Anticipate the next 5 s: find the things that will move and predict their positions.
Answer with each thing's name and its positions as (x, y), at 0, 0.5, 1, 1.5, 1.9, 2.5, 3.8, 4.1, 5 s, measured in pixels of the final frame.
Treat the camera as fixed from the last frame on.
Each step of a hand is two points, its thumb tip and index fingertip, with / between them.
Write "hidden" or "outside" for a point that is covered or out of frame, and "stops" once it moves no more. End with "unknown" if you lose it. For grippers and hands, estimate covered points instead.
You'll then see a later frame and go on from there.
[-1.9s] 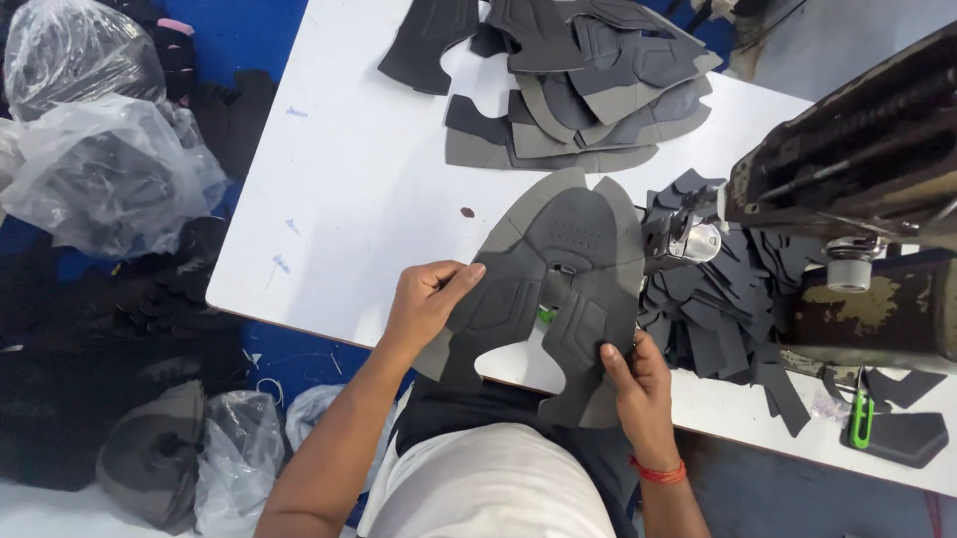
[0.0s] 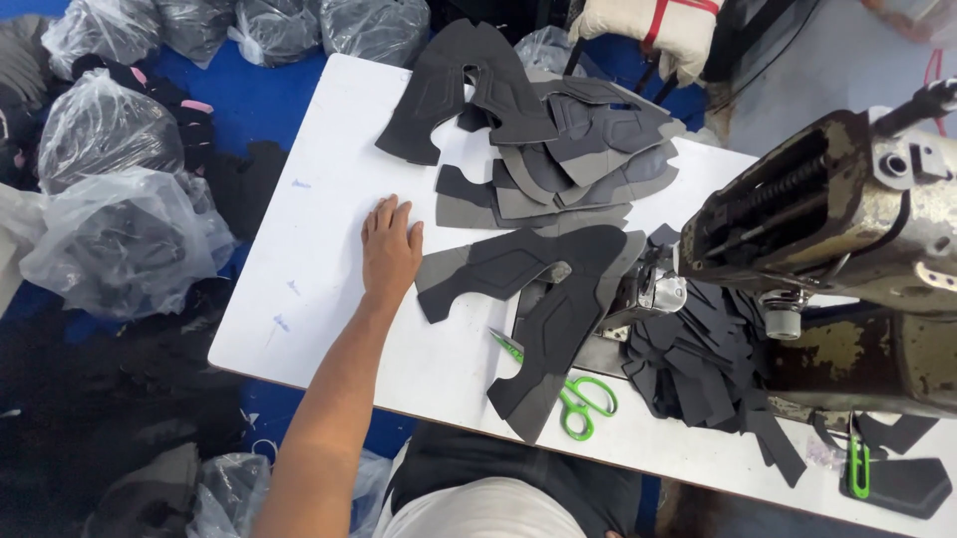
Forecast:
black and grey shoe upper: (556, 291) (556, 291) (556, 291) (556, 291) (556, 291) (556, 291) (572, 243) (591, 237) (591, 237)
small pile of shoe uppers: (546, 142) (546, 142) (546, 142) (546, 142) (546, 142) (550, 115) hidden hidden hidden
left hand: (418, 225)/(407, 205) (420, 226)/(408, 207) (419, 232)/(407, 213) (419, 234)/(405, 214) (437, 234)/(413, 207) (491, 194)/(477, 181) (522, 282)/(536, 241) (540, 358)/(532, 336) (537, 393)/(534, 387)

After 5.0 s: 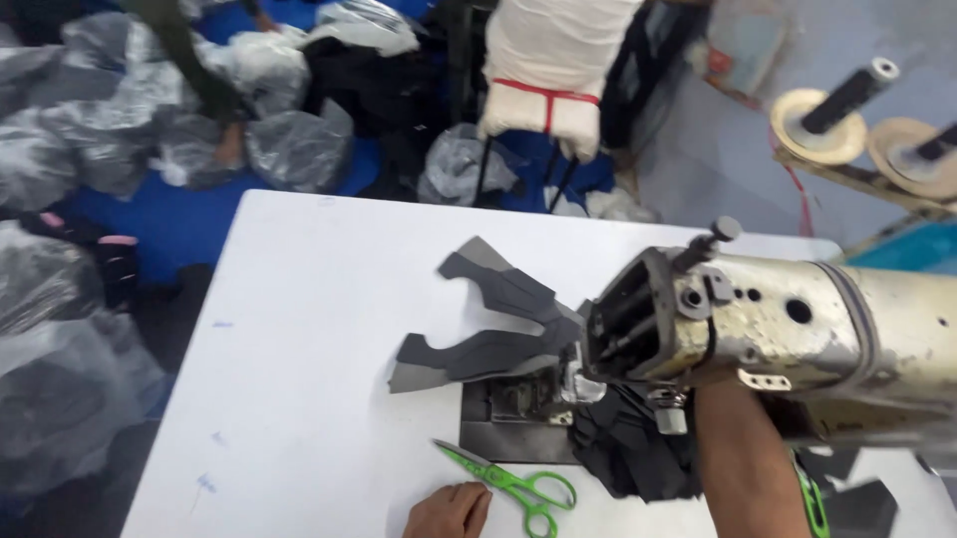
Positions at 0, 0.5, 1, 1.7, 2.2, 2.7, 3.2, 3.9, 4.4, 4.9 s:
thick stack of shoe uppers: hidden hidden hidden (247, 384) (247, 384) (247, 384) (247, 384) (259, 364) (241, 374) (238, 356)
small black overlay piece: hidden hidden hidden hidden hidden hidden (700, 392) (361, 312) (338, 413) (374, 425)
left hand: (486, 494)/(482, 487) (487, 489)/(482, 484) (490, 504)/(484, 498) (486, 487)/(480, 479) (487, 491)/(479, 486) (484, 506)/(478, 499) (151, 439)/(122, 437) (146, 398)/(123, 409) (173, 431)/(96, 438) (172, 401)/(102, 406)
right hand: (629, 250)/(631, 238) (661, 298)/(665, 279) (672, 378)/(670, 360) (625, 256)/(634, 227) (678, 332)/(684, 311) (667, 390)/(678, 371) (696, 418)/(707, 420) (366, 337)/(376, 337) (350, 439)/(356, 423) (378, 455)/(383, 446)

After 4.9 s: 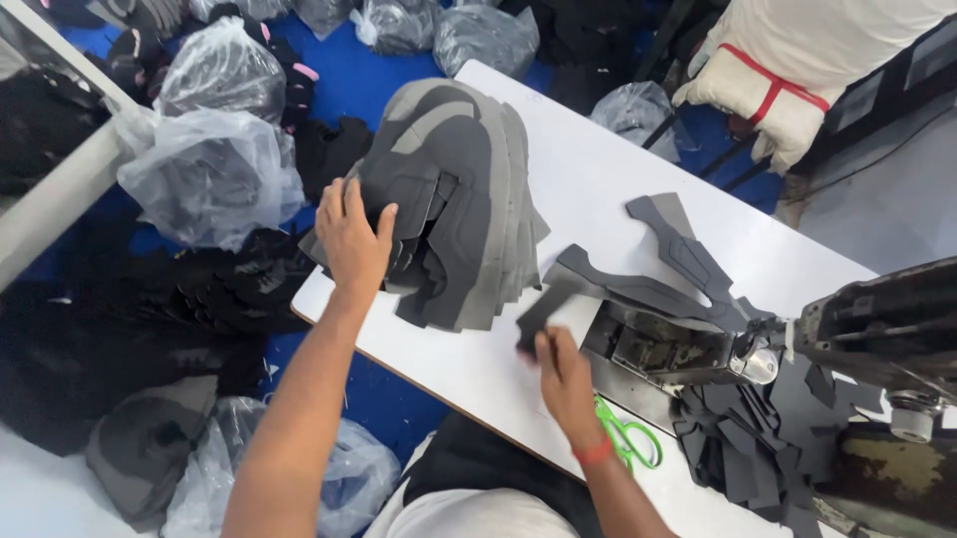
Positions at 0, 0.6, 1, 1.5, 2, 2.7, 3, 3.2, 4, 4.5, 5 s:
thick stack of shoe uppers: (441, 202) (439, 198) (458, 230) (460, 221) (476, 214) (469, 200) (481, 199) stops
small black overlay piece: (541, 314) (558, 368) (555, 367) (554, 368) (561, 372) (615, 374) (615, 372) (615, 374) (709, 435) (789, 488) (594, 413)
black and grey shoe upper: hidden hidden hidden hidden hidden (483, 157) (479, 149) (478, 154) (601, 431) (627, 425) (640, 427)
left hand: (393, 206)/(347, 179) (366, 178)/(333, 173) (421, 298)/(419, 323) (555, 284)/(555, 296) (525, 274)/(564, 246) (503, 166)/(481, 137) (464, 158)/(419, 139) (460, 161)/(410, 129) (531, 423)/(544, 387) (584, 424)/(589, 414) (573, 421)/(597, 405)
right hand: (536, 340)/(537, 336) (562, 406)/(563, 393) (560, 403)/(561, 389) (559, 405)/(562, 392) (566, 407)/(566, 394) (614, 413)/(616, 401) (614, 412)/(620, 400) (611, 414)/(613, 403) (598, 485)/(601, 466) (776, 521)/(789, 511) (614, 457)/(618, 433)

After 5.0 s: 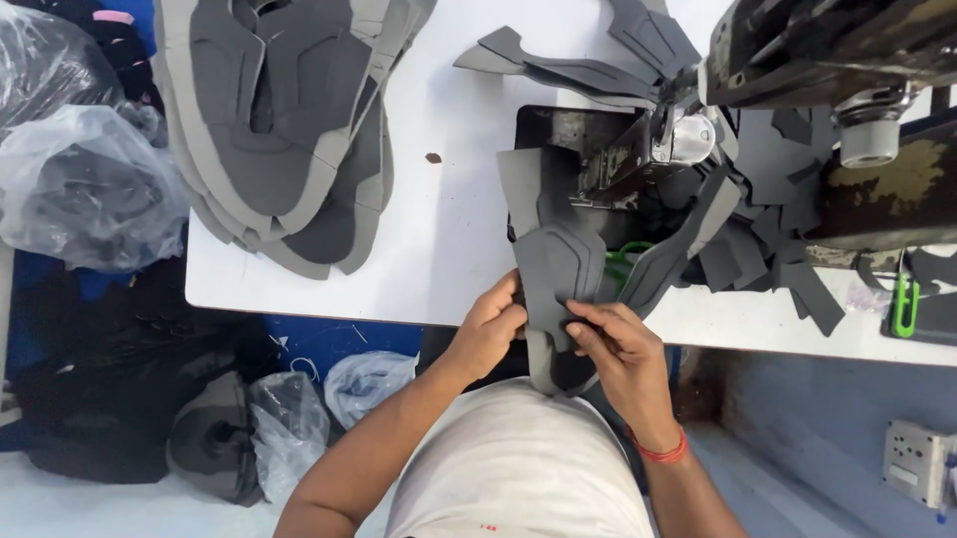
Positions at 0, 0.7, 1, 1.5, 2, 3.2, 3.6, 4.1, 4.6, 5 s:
small black overlay piece: (541, 291) (542, 284) (536, 282) (530, 279) (531, 278) (529, 282) (519, 273) (517, 271) (516, 274) (523, 281)
left hand: (525, 308)/(547, 278) (541, 302)/(548, 269) (545, 310)/(544, 268) (541, 303)/(541, 270) (544, 302)/(546, 276) (563, 327)/(562, 306) (556, 316)/(550, 299) (556, 315)/(549, 296) (556, 318)/(553, 298) (559, 325)/(558, 304)
right hand: (572, 331)/(569, 304) (570, 325)/(569, 300) (602, 314)/(595, 292) (600, 328)/(588, 294) (591, 325)/(587, 298) (667, 322)/(660, 304) (657, 329)/(660, 307) (659, 329)/(660, 310) (656, 335)/(661, 303) (695, 328)/(718, 300)

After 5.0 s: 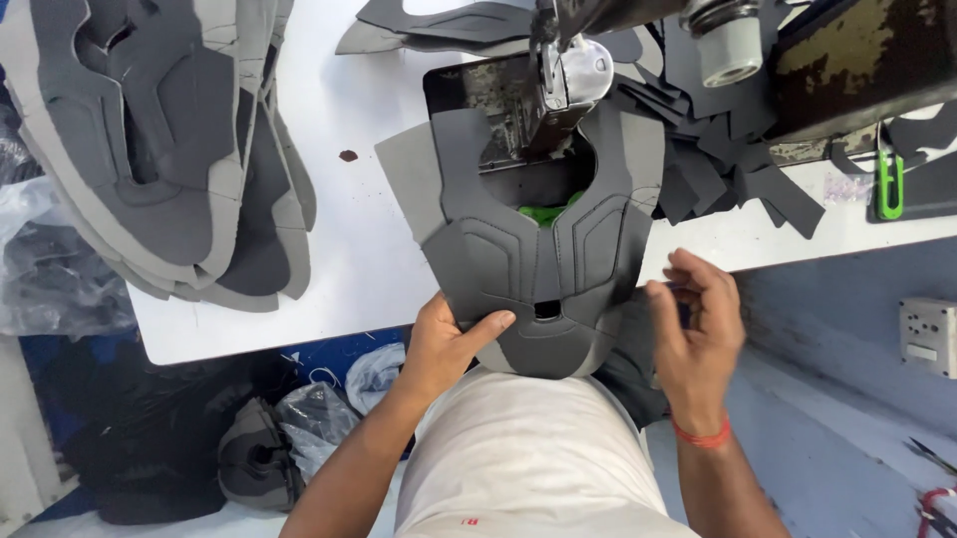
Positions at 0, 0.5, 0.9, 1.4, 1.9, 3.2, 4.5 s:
small black overlay piece: (461, 281) (470, 285) (495, 303) (537, 298) (535, 304) (483, 220) (526, 171)
black and grey shoe upper: (541, 254) (544, 259) (551, 263) (592, 254) (591, 259) (523, 214) (563, 202)
left hand: (506, 318)/(504, 295) (511, 327)/(504, 291) (529, 348)/(522, 312) (523, 309)/(522, 265) (530, 286)/(512, 293) (514, 165)/(477, 172) (529, 103)/(499, 127)
right hand: (646, 291)/(664, 256) (550, 326)/(544, 294) (560, 340)/(565, 326) (590, 344)/(597, 339) (584, 345)/(593, 343) (515, 295)/(527, 286) (586, 233)/(648, 106)

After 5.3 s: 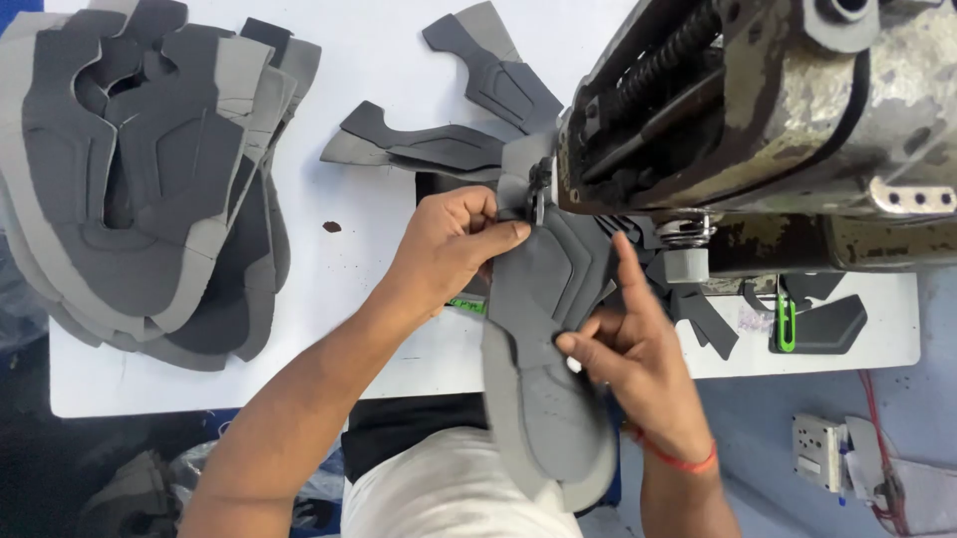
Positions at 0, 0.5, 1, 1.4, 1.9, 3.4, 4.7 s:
small black overlay piece: (516, 291) (536, 283) (533, 276) (534, 253) (540, 235) (518, 226) (529, 172)
black and grey shoe upper: (550, 317) (577, 299) (575, 297) (576, 282) (567, 267) (523, 266) (565, 251)
left hand: (524, 226)/(515, 239) (537, 256)/(514, 257) (531, 297)/(514, 226) (530, 266)/(509, 200) (527, 229)/(516, 165) (532, 257)/(546, 158) (537, 211)/(546, 152)
right hand: (570, 341)/(627, 238) (593, 321)/(606, 282) (594, 318)/(609, 243) (595, 288)/(621, 223) (581, 272)/(613, 286) (598, 237)/(599, 232) (582, 300)/(558, 298)

